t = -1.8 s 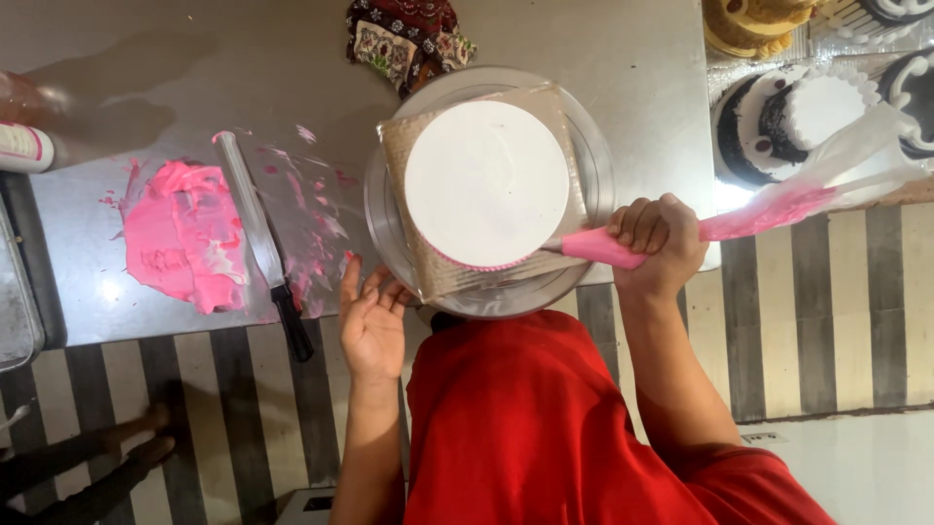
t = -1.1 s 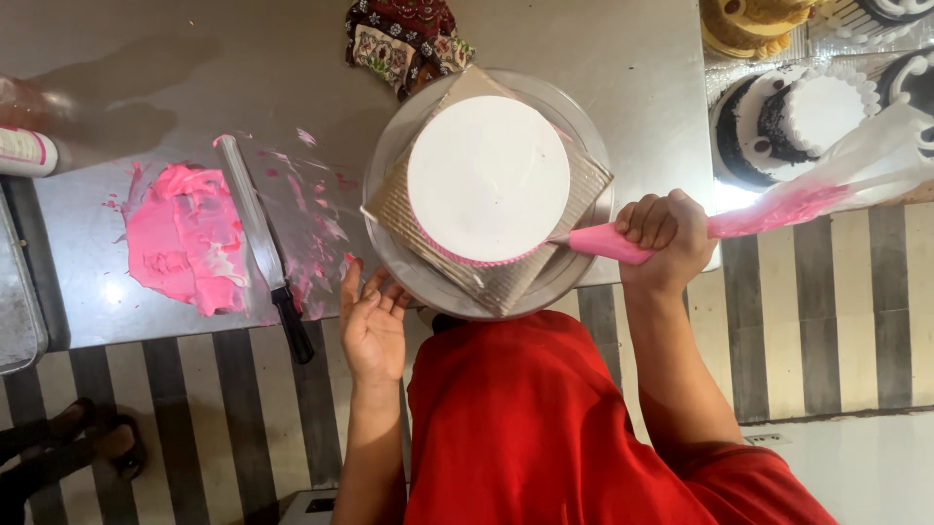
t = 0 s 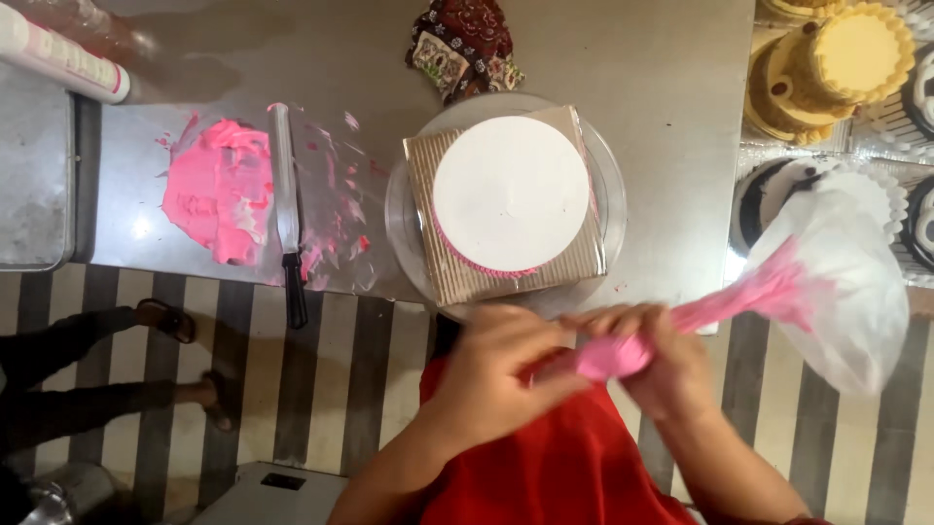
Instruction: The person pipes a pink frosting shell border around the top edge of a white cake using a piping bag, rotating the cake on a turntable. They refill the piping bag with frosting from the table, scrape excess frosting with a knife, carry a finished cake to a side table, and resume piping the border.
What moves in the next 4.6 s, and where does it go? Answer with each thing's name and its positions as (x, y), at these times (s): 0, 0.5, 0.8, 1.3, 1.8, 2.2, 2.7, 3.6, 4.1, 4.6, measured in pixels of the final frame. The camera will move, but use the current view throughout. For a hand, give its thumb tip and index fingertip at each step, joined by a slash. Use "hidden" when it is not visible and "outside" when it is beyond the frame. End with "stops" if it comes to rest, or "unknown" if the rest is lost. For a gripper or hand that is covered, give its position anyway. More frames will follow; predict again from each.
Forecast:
piping bag of pink frosting: (722, 303) (759, 211) (728, 208) (708, 205) (712, 208) (706, 208) (707, 212) (706, 208) (705, 201) (717, 189)
white cake with pink border on cardboard: (511, 195) (541, 218) (543, 217) (545, 215) (544, 218) (543, 220) (537, 225) (532, 229) (526, 224) (524, 215)
metal cake turntable with purple base: (505, 209) (520, 226) (518, 222) (517, 218) (513, 218) (509, 217) (504, 215) stops
left hand: (569, 377)/(555, 340) (469, 323)/(459, 301) (477, 333)/(465, 304) (473, 329)/(461, 298) (444, 313)/(430, 274) (426, 309)/(414, 265) (409, 303)/(400, 259) (407, 307)/(400, 262) (381, 308)/(373, 268) (403, 318)/(394, 276)
right hand: (667, 314)/(622, 334) (709, 191)/(707, 249) (688, 195)/(689, 248) (675, 201)/(673, 254) (685, 201)/(682, 262) (682, 201)/(680, 260) (684, 203)/(681, 263) (686, 198)/(686, 262) (685, 190)/(684, 253) (696, 176)/(693, 232)

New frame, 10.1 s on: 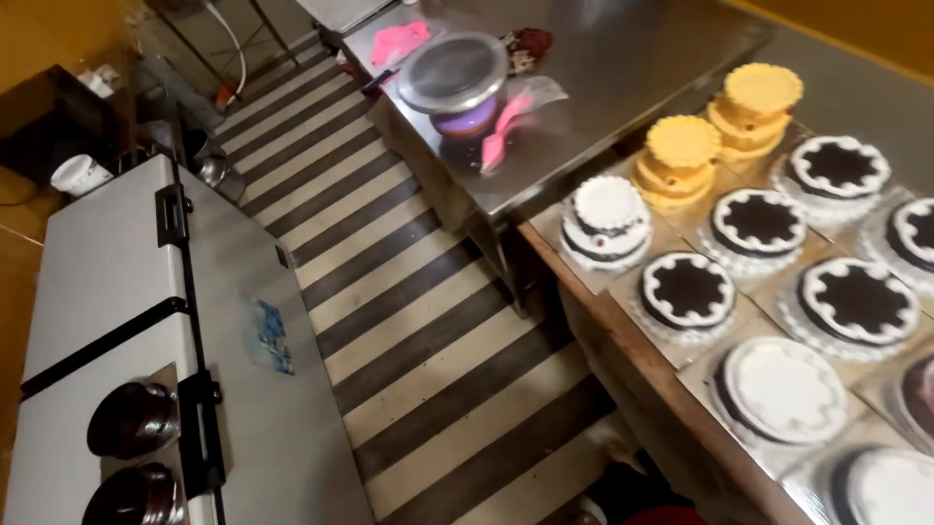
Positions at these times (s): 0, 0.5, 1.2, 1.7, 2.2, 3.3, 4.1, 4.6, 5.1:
piping bag of pink frosting: (509, 117) (509, 117) (491, 48) (417, 15) (453, 10) (379, 81) (409, 152) (401, 149) (395, 128)
black-handled palette knife: (391, 69) (391, 69) (391, 69) (391, 69) (391, 69) (391, 69) (391, 69) (391, 69) (444, 52)

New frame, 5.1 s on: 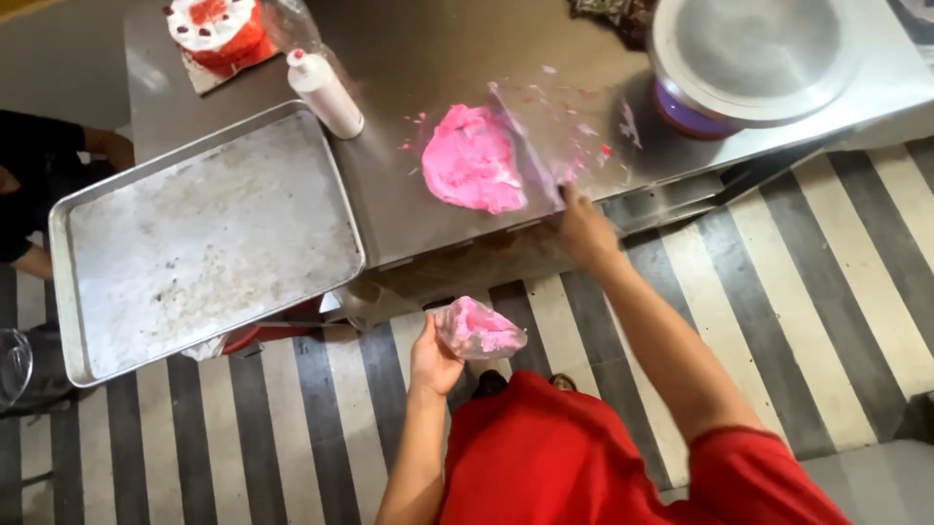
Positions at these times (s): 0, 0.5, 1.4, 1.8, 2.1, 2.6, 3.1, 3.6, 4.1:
piping bag of pink frosting: (477, 330) (511, 320) (435, 358) (435, 380) (466, 358) (471, 355) (460, 353) (453, 355) (462, 356)
black-handled palette knife: (534, 157) (570, 348) (559, 140) (546, 192) (504, 238) (511, 252) (559, 266) (504, 235) (502, 370)
left hand: (427, 314)/(452, 306) (475, 298)/(502, 296) (386, 355)/(405, 342) (386, 383)/(404, 367) (420, 348)/(441, 341) (431, 334)/(457, 332) (423, 329)/(446, 328) (414, 343)/(432, 336) (428, 354)/(443, 343)
right hand: (566, 221)/(571, 187) (626, 384)/(617, 360) (607, 169)/(604, 148) (617, 210)/(594, 193) (562, 295)/(549, 266) (550, 308)/(538, 278) (578, 311)/(577, 291) (545, 282)/(549, 258) (576, 377)/(562, 371)

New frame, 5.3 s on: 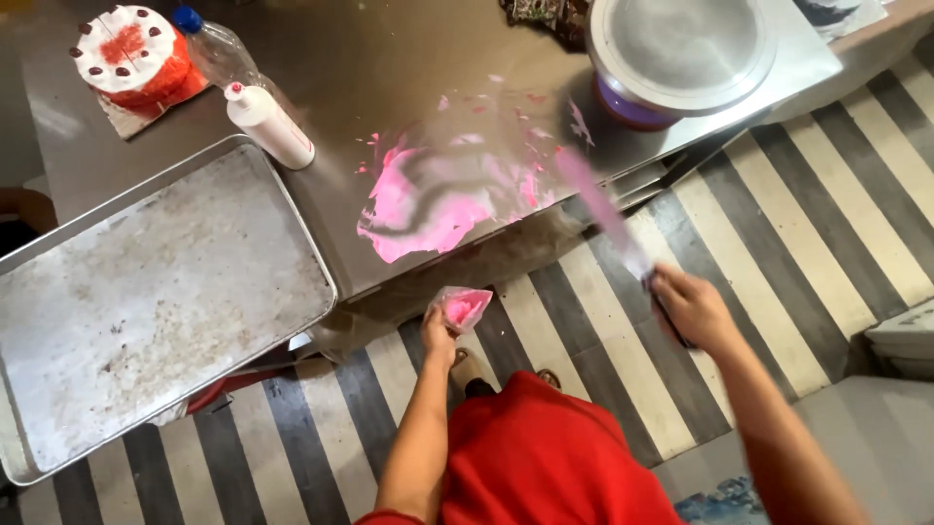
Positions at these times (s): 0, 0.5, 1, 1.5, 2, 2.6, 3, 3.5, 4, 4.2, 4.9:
piping bag of pink frosting: (461, 308) (447, 311) (443, 320) (450, 315) (456, 315) (494, 283) (479, 273) (446, 233) (478, 232) (492, 239) (536, 288)
black-handled palette knife: (625, 244) (478, 216) (476, 189) (484, 214) (468, 241) (519, 300) (549, 333) (776, 324) (589, 56) (556, 70) (556, 70)
left hand: (438, 304)/(442, 297) (415, 315)/(422, 304) (411, 325)/(417, 313) (419, 320)/(426, 310) (424, 320)/(430, 309) (480, 304)/(496, 302) (497, 291)/(502, 293) (450, 241)/(460, 240) (466, 242)/(477, 237) (491, 262)/(504, 256) (497, 282)/(507, 288)
right hand: (651, 280)/(643, 279) (542, 259)/(536, 244) (525, 234)/(516, 213) (530, 276)/(529, 259) (530, 277)/(520, 270) (531, 304)/(527, 317) (508, 302)/(507, 320) (640, 295)/(629, 292) (544, 182)/(552, 165) (534, 226)/(515, 248) (570, 273)/(561, 275)

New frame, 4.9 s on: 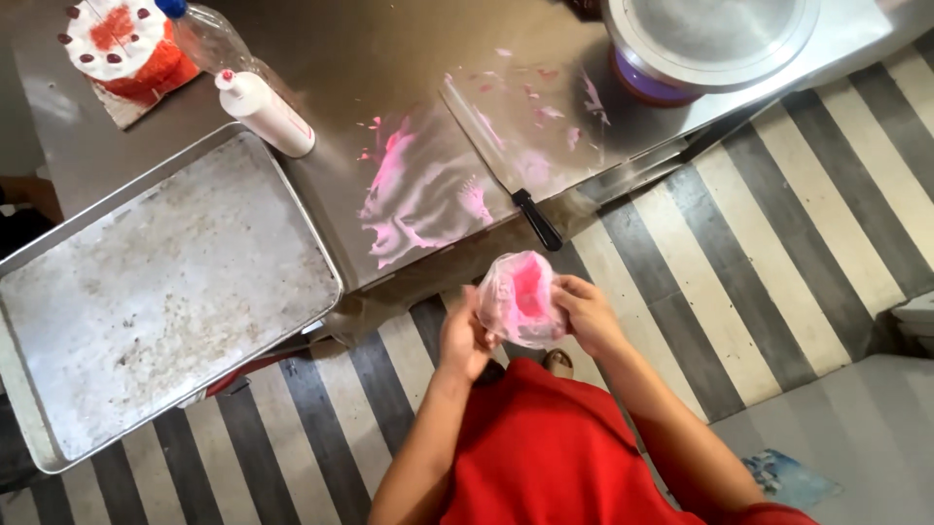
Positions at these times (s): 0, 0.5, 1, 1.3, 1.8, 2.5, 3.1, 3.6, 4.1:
piping bag of pink frosting: (521, 299) (522, 275) (527, 233) (565, 144) (583, 56) (545, 81) (525, 90) (513, 90) (842, 233)
left hand: (480, 294)/(491, 300) (451, 286)/(463, 274) (529, 183)/(541, 176) (564, 100)/(559, 92) (561, 54)/outside (544, 146)/(521, 71) (535, 150)/(510, 88) (528, 160)/(514, 124) (628, 196)/(641, 168)
right hand: (556, 284)/(546, 284) (538, 296)/(524, 256) (569, 200)/(527, 182) (575, 104)/(550, 93) (560, 20)/(544, 47) (511, 58)/(511, 92) (497, 95)/(492, 83) (503, 106)/(500, 90) (825, 224)/(764, 227)

